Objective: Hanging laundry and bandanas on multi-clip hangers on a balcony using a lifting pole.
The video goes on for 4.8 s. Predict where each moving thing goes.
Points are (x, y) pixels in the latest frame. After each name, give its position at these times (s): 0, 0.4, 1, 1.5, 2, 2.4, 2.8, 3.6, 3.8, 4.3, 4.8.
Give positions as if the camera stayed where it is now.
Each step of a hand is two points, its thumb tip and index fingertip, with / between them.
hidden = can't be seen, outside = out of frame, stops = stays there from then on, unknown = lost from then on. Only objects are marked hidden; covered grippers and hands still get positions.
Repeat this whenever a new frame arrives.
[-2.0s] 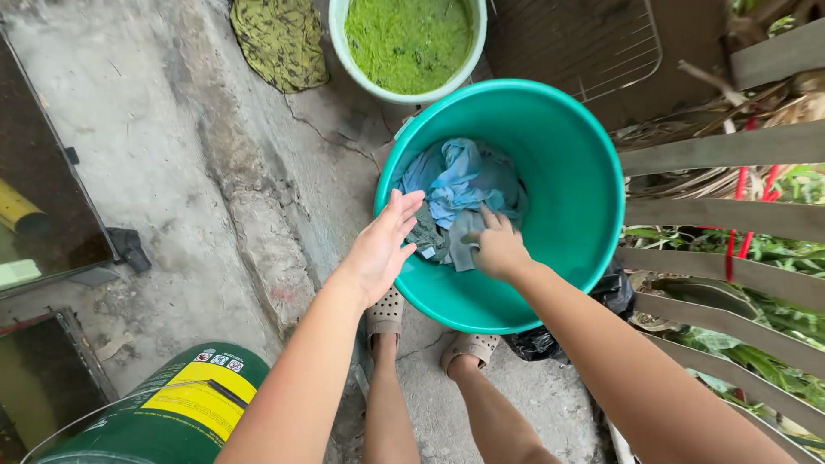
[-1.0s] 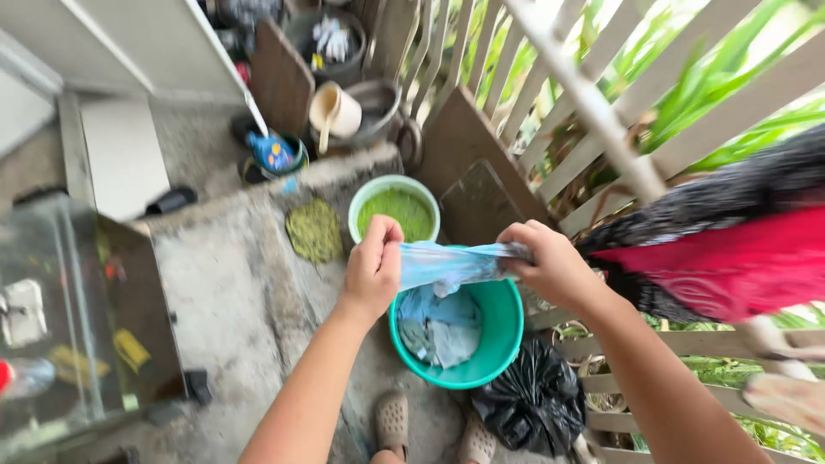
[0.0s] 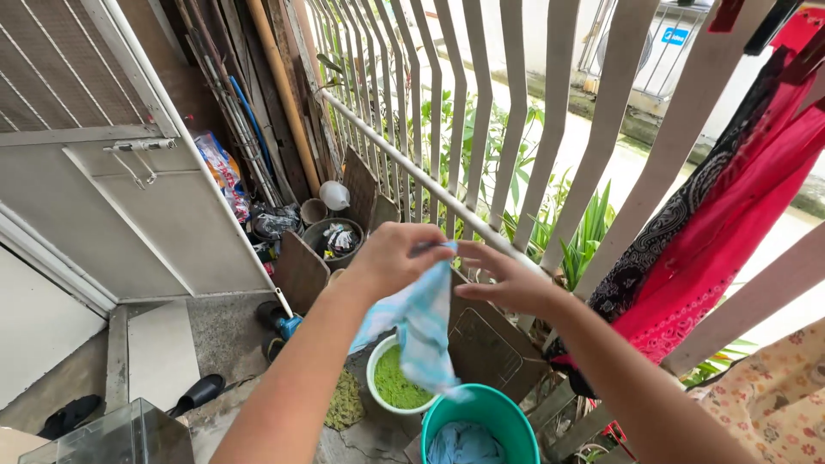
light blue plaid cloth: (415, 322) (423, 312) (438, 256) (478, 254) (508, 219) (589, 189) (572, 208) (632, 221) (606, 223) (585, 215) (596, 214)
dark red multi-clip hanger: (773, 23) (773, 23) (773, 23) (773, 23) (773, 23) outside outside (764, 27) (744, 45) (735, 65) (728, 65)
left hand: (451, 249)/(443, 243) (384, 259)/(371, 254) (348, 237)/(347, 228) (365, 189)/(367, 189) (605, 119)/(596, 105) (650, 48)/(643, 62) (656, 46)/(656, 61) (673, 72)/(685, 68) (639, 96)/(647, 87) (609, 93)/(599, 106) (594, 76)/(608, 91)
right hand: (457, 296)/(450, 256) (471, 270)/(487, 264) (565, 191)/(558, 198) (613, 167)/(605, 168) (598, 106)/(599, 112) outside (687, 21)/(704, 13) (626, 55)/(670, 37) (635, 29)/(654, 26) (629, 39)/(653, 38) (621, 41)/(641, 39)

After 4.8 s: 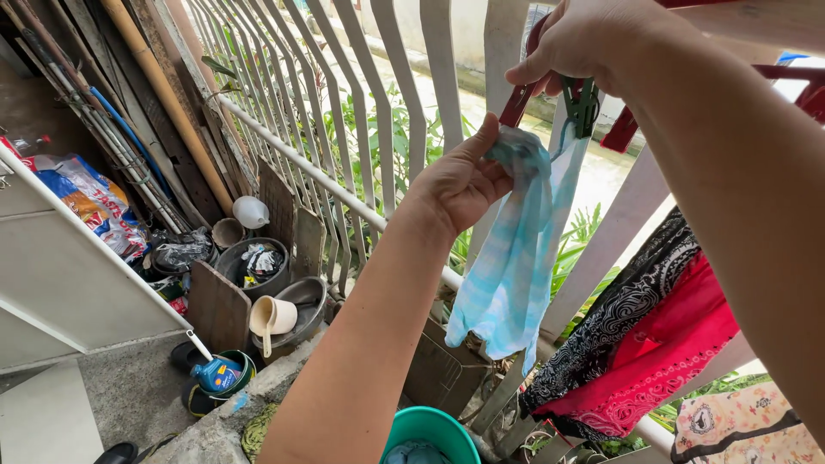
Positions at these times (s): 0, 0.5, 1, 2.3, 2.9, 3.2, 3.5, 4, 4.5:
light blue plaid cloth: (513, 245) (520, 243) (489, 301) (489, 301) hidden hidden hidden hidden hidden
dark red multi-clip hanger: (625, 113) (627, 130) (643, 107) hidden hidden hidden hidden hidden hidden
gray-green knitted cloth: hidden hidden hidden outside outside outside outside (377, 454) outside
left hand: (487, 118)/(505, 130) (496, 98)/(526, 108) (469, 190)/(483, 188) outside outside outside outside outside outside
right hand: (511, 75)/(533, 72) (511, 95)/(540, 92) (470, 192)/(475, 139) outside outside outside outside (412, 454)/(397, 449) outside/(406, 460)

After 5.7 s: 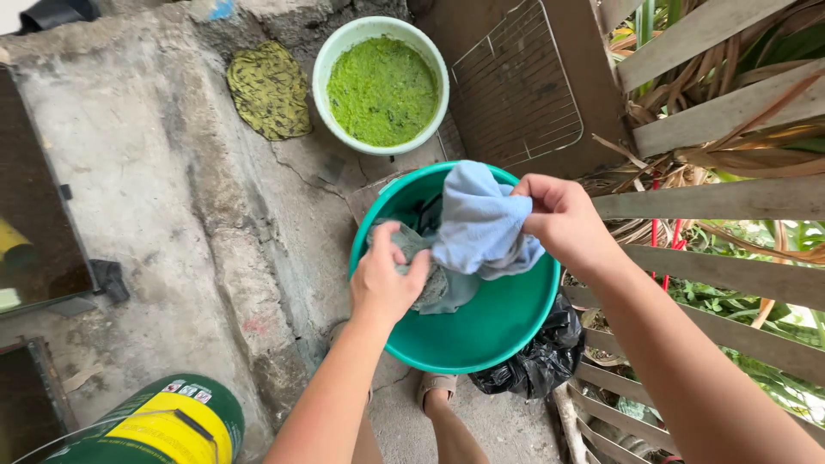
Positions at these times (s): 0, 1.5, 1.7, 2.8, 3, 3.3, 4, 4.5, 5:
gray-green knitted cloth: (415, 264) (429, 283) (417, 282) (374, 276) (383, 286) (401, 293) (402, 298) (415, 287) (402, 290)
light blue garment: (482, 222) (474, 222) (456, 225) (397, 216) (398, 220) (410, 210) (407, 219) (412, 221) (405, 235)
gray garment with brown trim: (454, 291) (454, 291) (452, 286) (445, 269) (469, 253) (510, 245) (511, 240) (474, 244) (474, 250)
left hand: (425, 257)/(397, 228) (402, 241)/(389, 231) (456, 270)/(399, 244) (373, 240)/(362, 212) (381, 241)/(371, 216) (399, 226)/(388, 198) (389, 231)/(382, 203) (408, 240)/(397, 216) (396, 256)/(387, 237)
right hand: (512, 223)/(511, 214) (532, 207)/(531, 204) (494, 224)/(493, 206) (450, 285)/(454, 285) (493, 233)/(498, 252) (526, 227)/(531, 223) (580, 255)/(572, 263) (496, 253)/(484, 243) (477, 287)/(479, 279)

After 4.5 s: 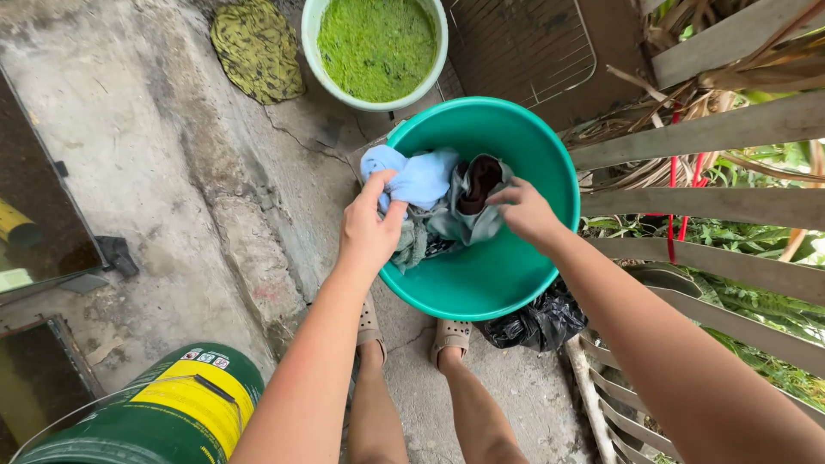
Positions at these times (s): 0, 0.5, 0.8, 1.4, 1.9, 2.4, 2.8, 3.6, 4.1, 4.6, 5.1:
gray-green knitted cloth: (412, 236) (407, 251) (411, 250) (428, 249) (421, 222) (402, 173) (390, 173) (380, 156) (355, 161) (359, 160) (372, 164)
light blue garment: (410, 177) (402, 192) (404, 191) (482, 195) (532, 183) (550, 168) (527, 143) (424, 236) stops
gray garment with brown trim: (477, 200) (479, 210) (478, 196) (500, 232) (512, 238) (499, 230) (492, 219) (453, 254) stops
gray bandana with checkered border: hidden hidden hidden hidden (410, 263) (410, 263) (410, 263) (410, 263) (338, 210) (341, 205) (449, 205)
mint green cloth: hidden hidden hidden hidden hidden hidden hidden hidden hidden (431, 187) (530, 134)
left hand: (407, 198)/(394, 173) (396, 216)/(386, 198) (408, 207)/(396, 190) (442, 205)/(433, 179) (417, 225)/(405, 212) (379, 170)/(380, 159) (357, 167)/(369, 155) (322, 134)/(352, 126) (292, 141)/(327, 134) (285, 150)/(318, 137) (312, 139)/(342, 134)
right hand: (501, 209)/(488, 200) (483, 247)/(485, 239) (501, 208)/(494, 162) (509, 197)/(509, 182) (592, 150)/(581, 140) (585, 176)/(582, 150) (555, 145)/(558, 120) (423, 253)/(415, 229) (381, 237)/(380, 201) (440, 217)/(443, 206) (521, 204)/(527, 186)

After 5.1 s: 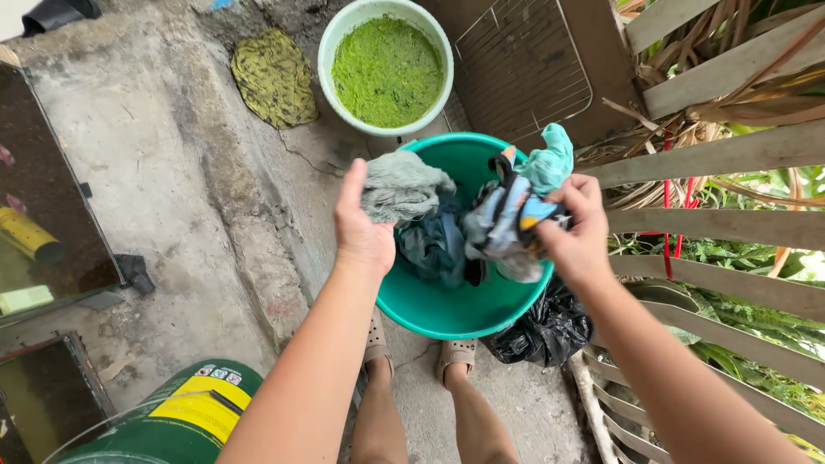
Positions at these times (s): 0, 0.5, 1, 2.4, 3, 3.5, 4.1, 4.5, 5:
gray-green knitted cloth: (402, 187) (410, 245) (407, 226) (397, 215) (408, 223) (417, 227) stops
gray bandana with checkered border: (505, 229) (473, 238) (494, 227) (473, 212) (475, 218) (479, 219) (477, 222) stops
mint green cloth: (548, 160) (487, 199) hidden hidden hidden hidden hidden hidden hidden
left hand: (351, 165)/(375, 160) (418, 234)/(398, 221) (416, 230)/(398, 219) (424, 219)/(425, 219) (420, 211)/(411, 219) (441, 237)/(445, 219) (479, 213)/(464, 208) (473, 217)/(470, 203) (462, 212)/(454, 202)
right hand: (540, 224)/(546, 208) (504, 252)/(499, 230) (533, 252)/(536, 216) (506, 211)/(503, 201) (483, 245)/(497, 217) (501, 233)/(488, 224) (492, 221)/(487, 215) (484, 211)/(475, 208) (496, 203)/(491, 198)

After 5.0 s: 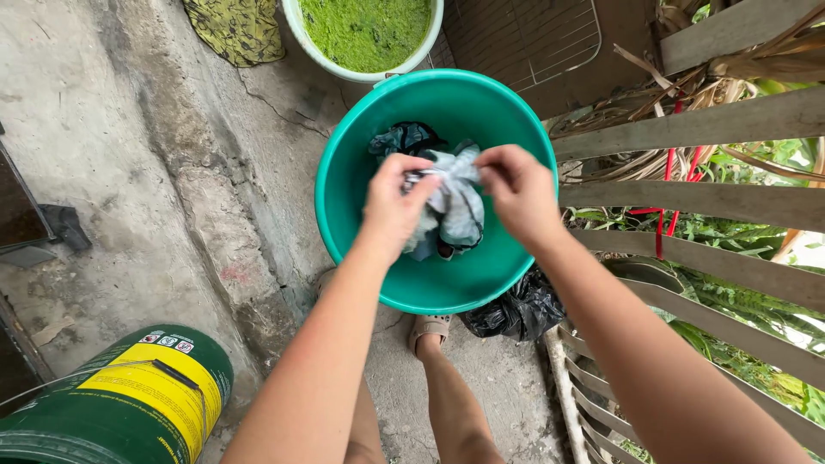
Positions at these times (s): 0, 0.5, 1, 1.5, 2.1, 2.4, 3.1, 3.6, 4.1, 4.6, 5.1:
gray-green knitted cloth: (383, 191) (383, 191) (383, 191) (383, 191) (383, 191) (383, 191) (383, 191) (383, 191) (383, 191) (383, 191) (365, 176)
gray bandana with checkered border: (451, 196) (414, 186) stops
small brown scrap: (443, 180) (430, 180) (404, 187) (323, 198) outside outside outside outside hidden hidden hidden
left hand: (439, 179)/(430, 167) (433, 187)/(428, 168) (400, 194)/(387, 176) (311, 182)/(314, 178) outside outside outside outside outside/(0, 247) (374, 204)/(385, 190) (357, 186)/(369, 186)
right hand: (479, 170)/(474, 165) (441, 180)/(428, 172) (415, 181)/(402, 173) (343, 193)/(337, 182) outside outside outside outside outside (423, 176)/(418, 178) (383, 216)/(373, 196)

